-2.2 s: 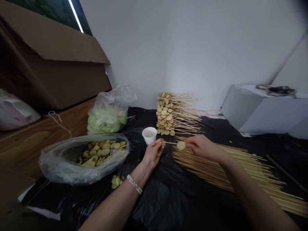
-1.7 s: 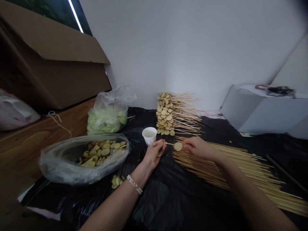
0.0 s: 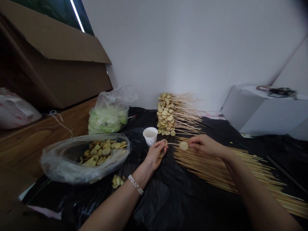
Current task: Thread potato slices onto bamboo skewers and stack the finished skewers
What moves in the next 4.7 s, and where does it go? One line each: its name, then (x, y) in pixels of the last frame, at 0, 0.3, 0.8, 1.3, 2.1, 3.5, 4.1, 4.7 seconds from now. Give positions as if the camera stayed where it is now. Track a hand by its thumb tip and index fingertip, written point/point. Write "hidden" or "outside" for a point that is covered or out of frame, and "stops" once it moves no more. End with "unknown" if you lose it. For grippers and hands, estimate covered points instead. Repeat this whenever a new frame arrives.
bamboo skewer with potato slices: (183, 146) (182, 146) (179, 147) (176, 146) (165, 147) (181, 137) (186, 145) (185, 145)
small round potato slice: (165, 142) (164, 142) (167, 144) (164, 142) (157, 143) (178, 135) (179, 143) (178, 143)
round potato slice: hidden hidden hidden hidden (165, 155) (165, 142) stops
left hand: (167, 141)/(166, 142) (167, 141)/(165, 143) (170, 143)/(169, 145) (169, 142)/(167, 145) (159, 137)/(171, 138) (167, 143)/(165, 141) (164, 141)/(163, 139) (164, 142)/(163, 140)
right hand: (190, 146)/(190, 151) (189, 147)/(190, 152) (185, 148)/(185, 153) (182, 148)/(183, 152) (170, 155)/(170, 153) (184, 141)/(185, 146) (192, 145)/(192, 147) (191, 145)/(191, 148)

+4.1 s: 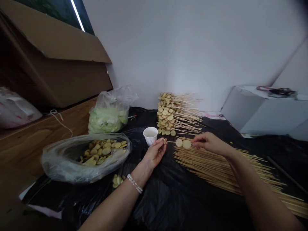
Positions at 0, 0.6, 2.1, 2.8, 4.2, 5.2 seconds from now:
bamboo skewer with potato slices: (186, 144) (186, 144) (182, 145) (178, 147) (181, 146) (177, 146)
small round potato slice: (179, 142) (178, 143) (174, 144) (172, 145) (175, 144) (171, 142)
left hand: (164, 141)/(163, 139) (165, 142)/(163, 140) (165, 142)/(163, 142) (169, 143)/(167, 144) (168, 141)/(166, 143) (170, 145)/(167, 141)
right hand: (192, 145)/(192, 147) (191, 145)/(191, 147) (188, 147)/(189, 150) (185, 149)/(186, 152) (186, 148)/(187, 151) (182, 148)/(183, 150)

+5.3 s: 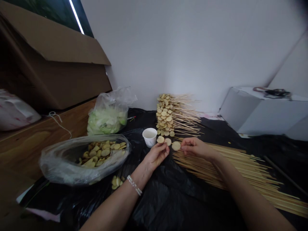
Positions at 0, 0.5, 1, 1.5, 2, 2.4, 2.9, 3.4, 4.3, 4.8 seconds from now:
bamboo skewer with potato slices: (176, 146) (174, 146) (173, 145) (186, 128) (183, 119) (171, 111) (169, 113) hidden hidden hidden
small round potato slice: (168, 142) (166, 141) (165, 142) (182, 122) (177, 115) hidden hidden hidden hidden hidden
round potato slice: (160, 139) (159, 138) (158, 139) (178, 117) hidden hidden hidden hidden hidden hidden
left hand: (168, 145)/(165, 142) (174, 148)/(172, 142) (174, 148)/(171, 144) (186, 166)/(184, 163) (185, 168)/(186, 166) (184, 167)/(185, 165) (184, 166)/(185, 164) (184, 166)/(185, 164) (183, 163)/(183, 162) (183, 163)/(183, 162)
right hand: (181, 149)/(182, 150) (179, 148)/(179, 150) (179, 148)/(175, 150) (191, 134)/(190, 133) (186, 123)/(185, 123) (177, 113)/(174, 113) (180, 116)/(177, 115) (193, 134)/(191, 135) (203, 147)/(198, 150) (198, 144)/(195, 146)

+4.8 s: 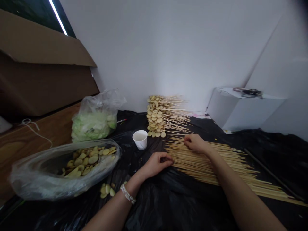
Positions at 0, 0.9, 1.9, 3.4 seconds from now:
bare bamboo skewer: hidden hidden (191, 137) (166, 151)
left hand: (174, 163)/(174, 163) (174, 163)/(174, 162) (173, 163)/(174, 162) (112, 151)/(115, 152)
right hand: (188, 143)/(185, 145) (186, 141)/(186, 143) (188, 140)/(186, 142) (168, 154)/(165, 153)

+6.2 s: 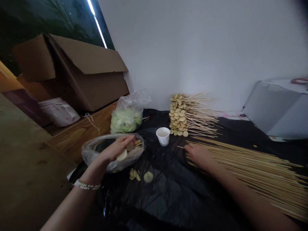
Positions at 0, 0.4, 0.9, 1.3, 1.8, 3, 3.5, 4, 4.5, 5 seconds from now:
bare bamboo skewer: (188, 149) (192, 143) (186, 143) (186, 143) (188, 148) (193, 148) (193, 137) (188, 143) stops
round potato slice: hidden (172, 150) (174, 143) (176, 143) (179, 146) (184, 146) (180, 140) (177, 139) stops
small bunch of potato slices: (122, 155) (180, 146) (174, 152) (174, 152) (177, 155) (177, 154) (174, 153) stops
left hand: (136, 136)/(136, 145) (181, 137)/(183, 145) (172, 138)/(176, 139) (172, 139)/(177, 137) (177, 140)/(184, 139) (180, 138)/(186, 143) (180, 140)/(179, 141) (177, 139)/(177, 138) stops
right hand: (189, 151)/(188, 151) (193, 148)/(190, 147) (186, 146)/(184, 146) (186, 148)/(180, 141) (189, 147)/(184, 145) (189, 143)/(191, 150) (187, 143)/(192, 139) (193, 146)/(187, 144) (193, 146)/(188, 144) (194, 148)/(189, 147)

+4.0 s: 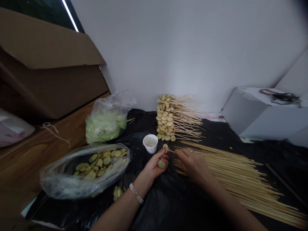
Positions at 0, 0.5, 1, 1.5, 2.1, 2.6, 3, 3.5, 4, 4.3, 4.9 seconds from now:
left hand: (166, 149)/(165, 148) (165, 148)/(165, 147) (167, 149)/(165, 149) (169, 150)/(167, 151) (171, 151)/(170, 153) (169, 149)/(170, 152) (169, 149)/(170, 153) (168, 148)/(168, 150) (168, 149)/(168, 150) (169, 149)/(169, 152) (169, 150)/(169, 153)
right hand: (181, 156)/(176, 154) (182, 157)/(177, 154) (182, 158)/(178, 156) (183, 161)/(178, 162) (182, 160)/(178, 161) (179, 155)/(178, 160) (184, 156)/(184, 162) stops

